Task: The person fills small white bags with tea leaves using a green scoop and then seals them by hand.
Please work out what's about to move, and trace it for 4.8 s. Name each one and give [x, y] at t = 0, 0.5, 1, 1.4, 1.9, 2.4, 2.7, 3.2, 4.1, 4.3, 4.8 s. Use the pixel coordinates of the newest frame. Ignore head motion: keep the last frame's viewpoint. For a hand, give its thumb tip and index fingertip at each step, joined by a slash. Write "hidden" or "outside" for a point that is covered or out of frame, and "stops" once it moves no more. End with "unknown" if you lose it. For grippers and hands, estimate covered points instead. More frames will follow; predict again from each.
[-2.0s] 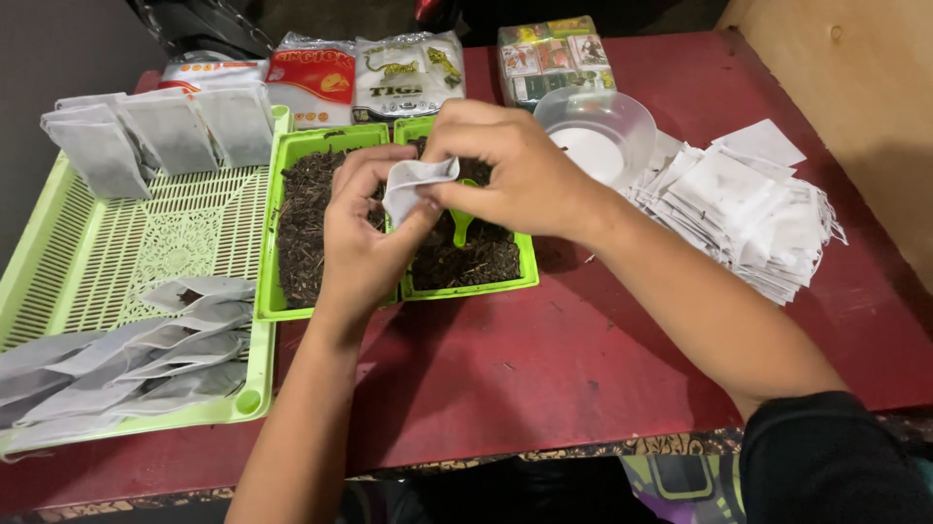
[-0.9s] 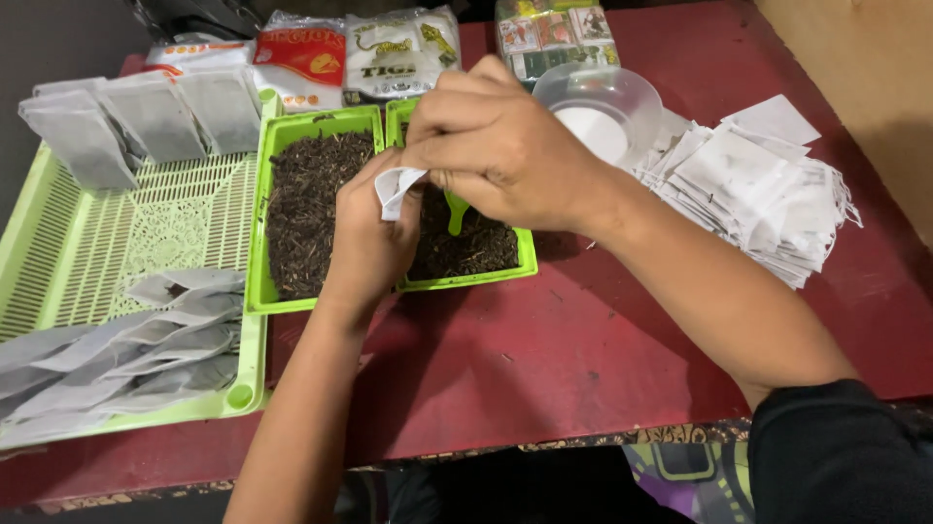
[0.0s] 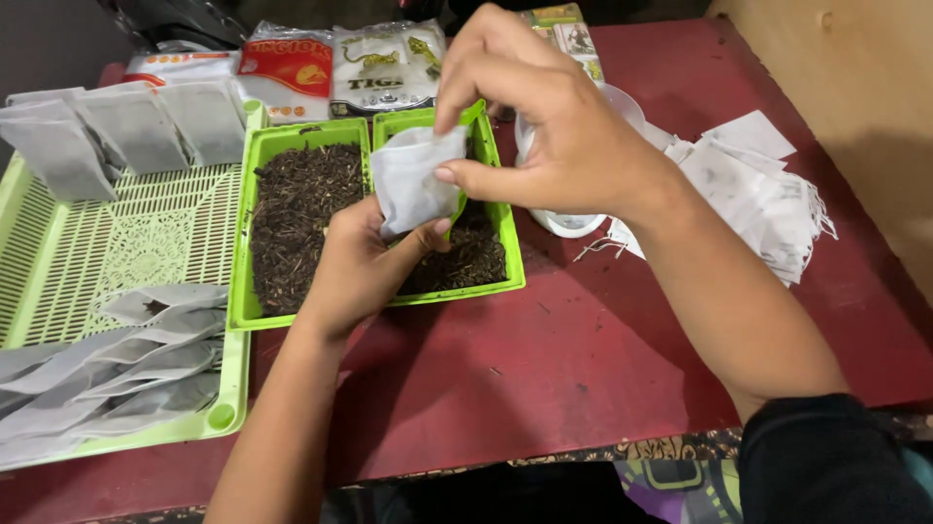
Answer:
small white tea bag: [415, 179] [420, 183] [411, 182] [381, 155] [362, 146] [360, 141] [380, 145] [380, 152] [383, 162] [388, 165] [405, 177]
green plastic scoop: [458, 208] [458, 208] [458, 208] [458, 208] [427, 217] [456, 220] [474, 216] [479, 206] [464, 229] [482, 209] [515, 171]
left hand: [443, 226]/[435, 222] [429, 211]/[417, 197] [401, 213]/[404, 176] [393, 198]/[376, 176] [385, 192]/[366, 162] [377, 178]/[353, 164] [388, 184]/[380, 162] [383, 186]/[381, 158] [385, 196]/[373, 161] [391, 198]/[375, 164] [392, 206]/[389, 175]
right hand: [431, 165]/[444, 131] [461, 148]/[427, 150] [446, 183]/[425, 178] [470, 123]/[456, 122] [433, 230]/[429, 218] [461, 203]/[457, 199] [484, 194]/[475, 188] [490, 194]/[484, 197] [482, 198]/[469, 202] [509, 172]/[497, 176] [564, 108]/[549, 126]

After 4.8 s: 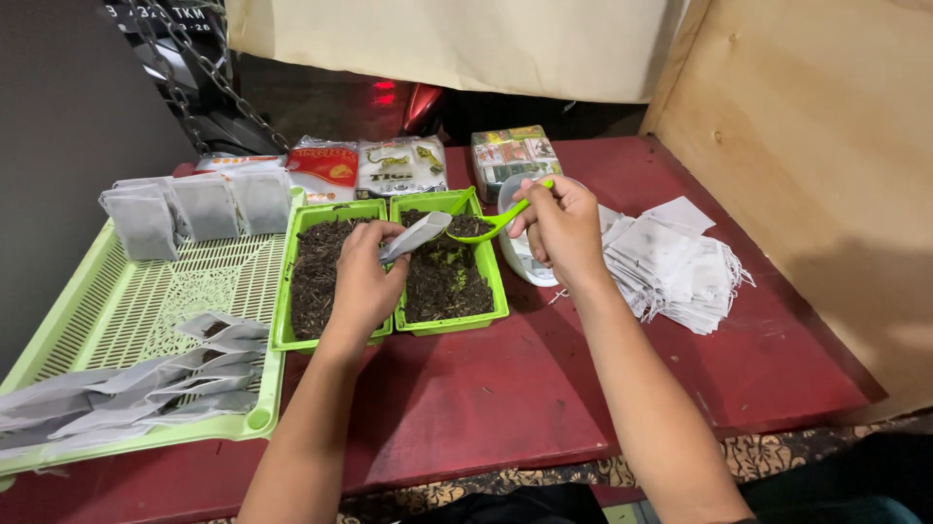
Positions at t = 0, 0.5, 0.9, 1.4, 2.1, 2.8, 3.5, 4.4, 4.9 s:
small white tea bag: [415, 236] [423, 247] [426, 244] [425, 241] [422, 240] [428, 241] [430, 242] [428, 239] [398, 221]
green plastic scoop: [496, 223] [488, 228] [473, 223] [467, 225] [479, 217] [474, 220] [495, 216] [495, 208] [470, 265]
right hand: [526, 184]/[517, 196] [505, 193]/[498, 203] [481, 212]/[473, 213] [478, 215]/[465, 216] [500, 191]/[497, 201] [484, 206]/[478, 211] [526, 191]/[524, 196] [539, 182]/[524, 191] [492, 232]/[477, 237]

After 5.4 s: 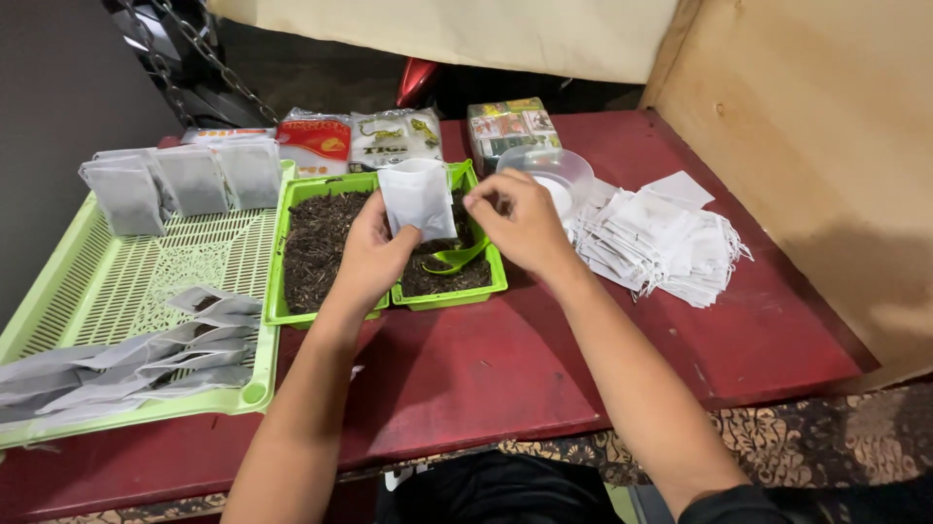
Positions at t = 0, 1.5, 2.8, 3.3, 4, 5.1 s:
small white tea bag: [417, 201] [453, 214] [466, 192] stops
left hand: [414, 234]/[415, 192] [444, 214]/[438, 210] [463, 191]/[460, 184] [477, 197]/[472, 181] [481, 199]/[476, 177] [477, 195]/[470, 186]
right hand: [472, 207]/[469, 201] [465, 207]/[460, 201] [475, 191]/[476, 184] [479, 187]/[477, 186] stops

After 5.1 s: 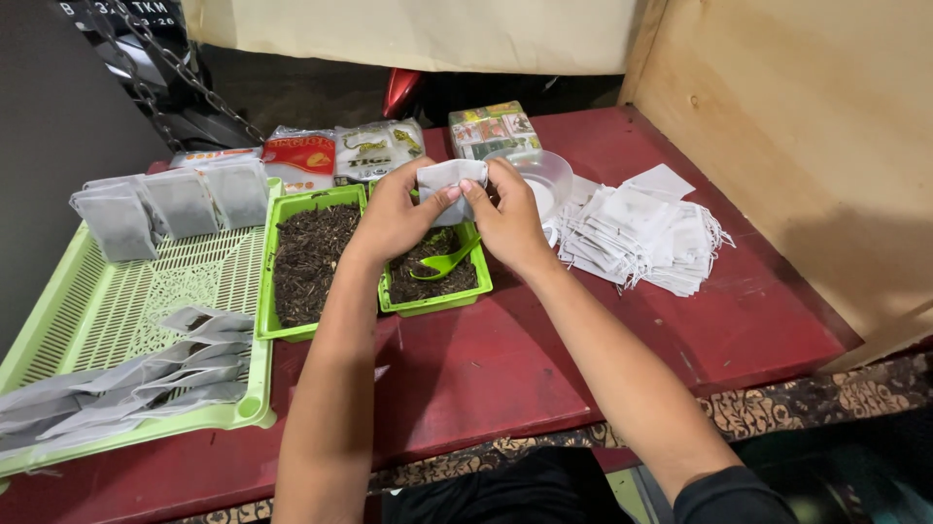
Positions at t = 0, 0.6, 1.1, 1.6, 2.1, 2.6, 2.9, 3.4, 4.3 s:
small white tea bag: [452, 188] [453, 173] [456, 173] [461, 182] [456, 183] [457, 183] [463, 185] [486, 193] hidden
left hand: [456, 191]/[449, 183] [466, 207]/[455, 173] [465, 204]/[456, 175] [451, 187]/[448, 178] [445, 178]/[439, 177] [447, 175]/[441, 170] [454, 174]/[447, 166] [470, 182]/[473, 173] [512, 199]/[511, 179]
right hand: [464, 180]/[461, 193] [469, 170]/[461, 170] [469, 174]/[466, 173] [466, 177]/[467, 174] [465, 184]/[463, 183] [465, 180]/[472, 185] [469, 179]/[472, 178] [523, 202]/[517, 197] [553, 185]/[547, 192]

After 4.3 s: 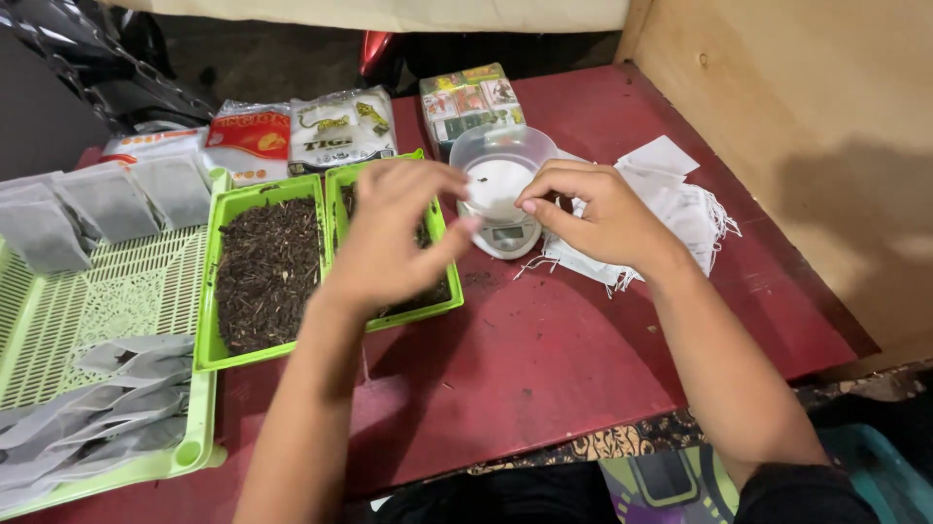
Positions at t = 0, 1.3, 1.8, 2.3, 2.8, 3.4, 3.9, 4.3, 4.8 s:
left hand: [471, 229]/[471, 199] [550, 310]/[548, 247] [547, 308]/[543, 245] [548, 312]/[545, 248] stops
right hand: [525, 203]/[518, 211] [530, 287]/[515, 246] [545, 283]/[530, 266] [540, 282]/[517, 246] [538, 281]/[512, 239] [538, 282]/[513, 243] stops

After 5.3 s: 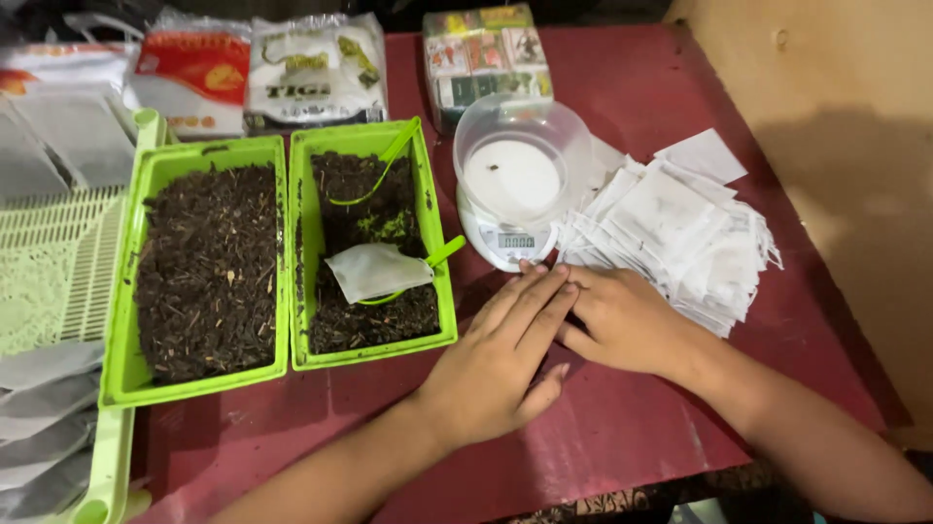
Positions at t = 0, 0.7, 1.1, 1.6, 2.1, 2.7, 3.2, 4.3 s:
small white tea bag: [378, 272] [399, 270] [378, 255] [498, 172] [526, 149] [519, 144] stops
left hand: [563, 369]/[573, 290] [377, 313]/[376, 241] [353, 246]/[342, 248] [466, 159]/[459, 144] [508, 124]/[505, 109] [488, 131]/[486, 97] [515, 191]/[543, 152] [575, 392]/[603, 351]
right hand: [549, 317]/[525, 275] [437, 295]/[439, 269] [403, 246]/[398, 237] [523, 162]/[532, 159] [552, 127]/[557, 125] [550, 104]/[549, 90] [552, 187]/[554, 188] [525, 340]/[529, 340]

